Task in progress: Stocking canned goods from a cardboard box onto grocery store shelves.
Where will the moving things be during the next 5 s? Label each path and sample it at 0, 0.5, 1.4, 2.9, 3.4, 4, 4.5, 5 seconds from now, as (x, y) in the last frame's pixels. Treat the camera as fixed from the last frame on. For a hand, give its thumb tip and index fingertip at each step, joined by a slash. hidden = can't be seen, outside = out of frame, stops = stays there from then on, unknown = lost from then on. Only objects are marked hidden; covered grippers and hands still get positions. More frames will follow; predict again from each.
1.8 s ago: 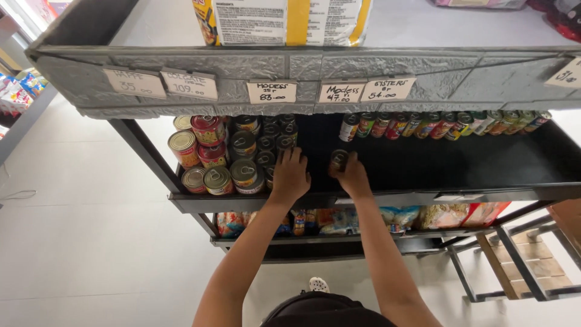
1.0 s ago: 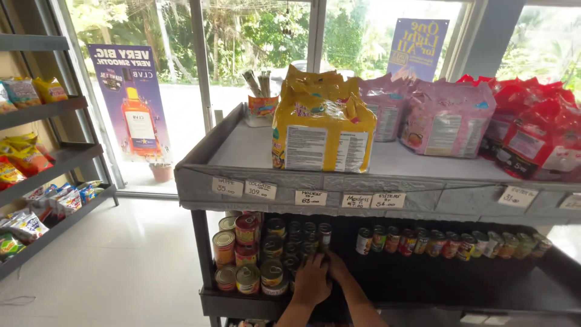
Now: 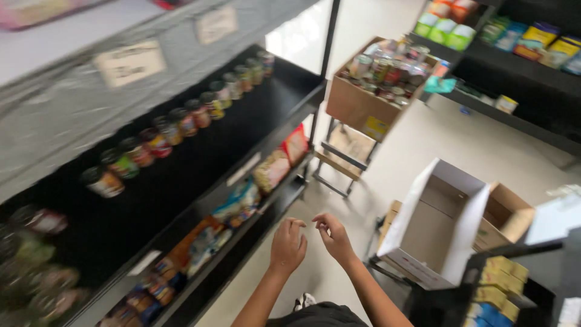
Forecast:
white and yellow can with teal lid: hidden hidden (385, 23) (376, 62) (359, 140) (369, 298) outside outside
green Young's Town sardine can: hidden hidden (402, 24) (403, 33) (367, 115) (346, 274) outside outside
small red-label can: hidden hidden (416, 25) (413, 41) (384, 114) (355, 246) (334, 322) outside
left hand: (303, 236)/(303, 224) (370, 185)/(372, 174) (388, 55)/(388, 49) (378, 58)/(363, 59) (360, 135)/(350, 135) (364, 294)/(334, 294) outside outside
right hand: (321, 227)/(316, 221) (392, 196)/(387, 191) (436, 48)/(434, 46) (406, 43)/(399, 24) (377, 123)/(352, 112) (356, 277)/(326, 291) outside outside

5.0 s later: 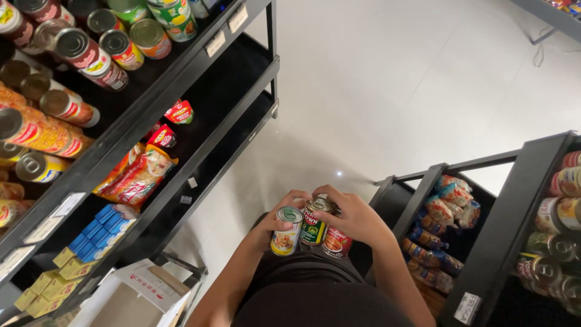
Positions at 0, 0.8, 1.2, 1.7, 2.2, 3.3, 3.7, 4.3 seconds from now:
white and yellow can with teal lid: (286, 231) (345, 118) (394, 165) (438, 228) (493, 209) (502, 190) (520, 183) (510, 191)
green Young's Town sardine can: (315, 222) (369, 129) (410, 188) (453, 258) (509, 241) (516, 219) (540, 209) (531, 213)
small red-label can: (337, 240) (380, 163) (402, 229) (484, 324) outside outside stops
small dark green can with pull tab: hidden (572, 306) (572, 306) (572, 306) (572, 306) outside (573, 302) outside
left hand: (289, 227)/(308, 196) (352, 115)/(376, 119) (405, 165)/(425, 182) (451, 228)/(474, 252) (514, 209)/(536, 236) (526, 189)/(538, 216) (544, 179)/(563, 203) (534, 186)/(552, 204)
right hand: (312, 214)/(315, 197) (386, 141)/(387, 147) (428, 233)/(421, 230) (470, 326)/outside outside outside outside outside/(578, 304)

